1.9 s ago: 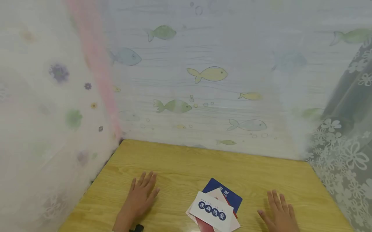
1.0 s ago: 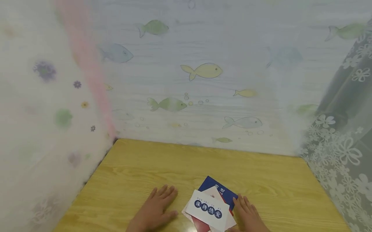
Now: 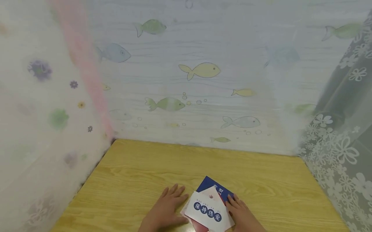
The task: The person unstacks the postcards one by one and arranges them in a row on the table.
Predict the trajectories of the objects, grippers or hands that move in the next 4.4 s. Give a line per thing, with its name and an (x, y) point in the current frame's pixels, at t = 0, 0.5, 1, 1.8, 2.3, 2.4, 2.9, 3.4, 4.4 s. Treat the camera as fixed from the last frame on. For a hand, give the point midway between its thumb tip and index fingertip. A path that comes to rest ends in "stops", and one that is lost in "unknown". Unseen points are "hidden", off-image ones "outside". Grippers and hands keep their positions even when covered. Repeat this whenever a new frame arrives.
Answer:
white postcard with blue circles: (208, 211) (207, 214) (205, 216) (204, 215) (204, 213) (204, 212) (203, 208) (203, 201) (203, 180)
left hand: (187, 207) (190, 207) (191, 212) (190, 210) (189, 209) (189, 209) (184, 207) (183, 200) (186, 179)
right hand: (221, 217) (219, 219) (219, 220) (220, 219) (218, 216) (219, 214) (219, 210) (220, 204) (216, 181)

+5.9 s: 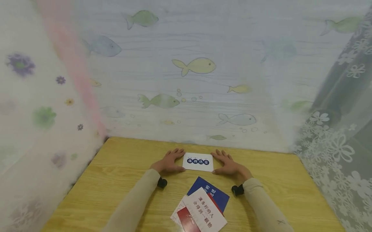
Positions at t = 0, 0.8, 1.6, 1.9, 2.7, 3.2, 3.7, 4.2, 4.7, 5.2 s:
pale pink postcard with two lines of red text: (205, 211) (205, 211) (205, 211) (205, 211) (202, 219) (201, 222) (201, 220) stops
left hand: (183, 160) (183, 159) (182, 158) (182, 161) (192, 217) (189, 223) (186, 216) (185, 212) stops
right hand: (210, 162) (210, 161) (212, 159) (210, 163) (202, 228) (216, 216) stops

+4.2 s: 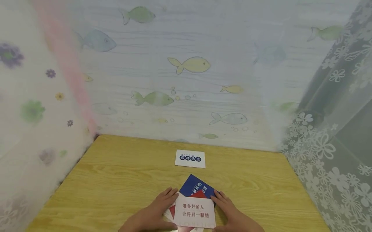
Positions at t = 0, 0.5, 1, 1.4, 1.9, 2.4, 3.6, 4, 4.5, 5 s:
pale pink postcard with two lines of red text: (195, 212) (195, 212) (195, 212) (195, 211) (196, 210) (196, 206) (203, 178) (209, 168) (214, 160) (218, 156)
left hand: (178, 209) (178, 210) (178, 210) (179, 210) (178, 208) (177, 204) (187, 175) (193, 164) (200, 156) (204, 153)
right hand: (208, 211) (209, 210) (208, 211) (208, 212) (209, 210) (211, 207) (216, 180) (221, 170) (224, 162) (228, 158)

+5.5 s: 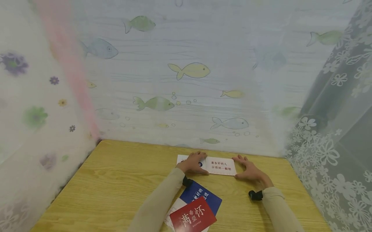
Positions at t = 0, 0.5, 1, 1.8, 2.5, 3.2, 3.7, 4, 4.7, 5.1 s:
left hand: (206, 164) (206, 164) (206, 164) (205, 164) (206, 163) (192, 205) (181, 223) (177, 224) stops
right hand: (232, 167) (232, 167) (232, 167) (232, 167) (232, 165) (204, 208) (201, 216) (203, 222) stops

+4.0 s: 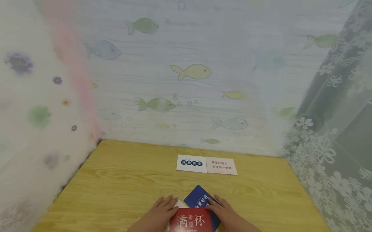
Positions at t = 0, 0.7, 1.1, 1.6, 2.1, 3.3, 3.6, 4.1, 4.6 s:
red postcard with white characters: (191, 222) (192, 223) (192, 223) (191, 218) (188, 209) (173, 194) (170, 191) (166, 182) (164, 172)
left hand: (179, 223) (178, 222) (176, 223) (171, 218) (168, 208) (153, 195) (151, 192) (149, 183) (147, 172)
right hand: (204, 220) (204, 220) (203, 222) (206, 218) (205, 207) (188, 193) (185, 190) (181, 181) (178, 172)

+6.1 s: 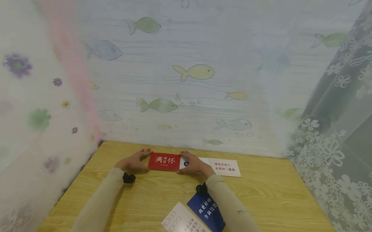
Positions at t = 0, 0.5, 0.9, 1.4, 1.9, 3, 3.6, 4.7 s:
pale pink postcard with outlined letters and dense text: (186, 224) (186, 224) (186, 224) (186, 224) (186, 224) (187, 226) (182, 227) outside
left hand: (150, 160) (150, 159) (150, 159) (150, 160) (150, 158) (171, 204) (172, 221) (168, 231)

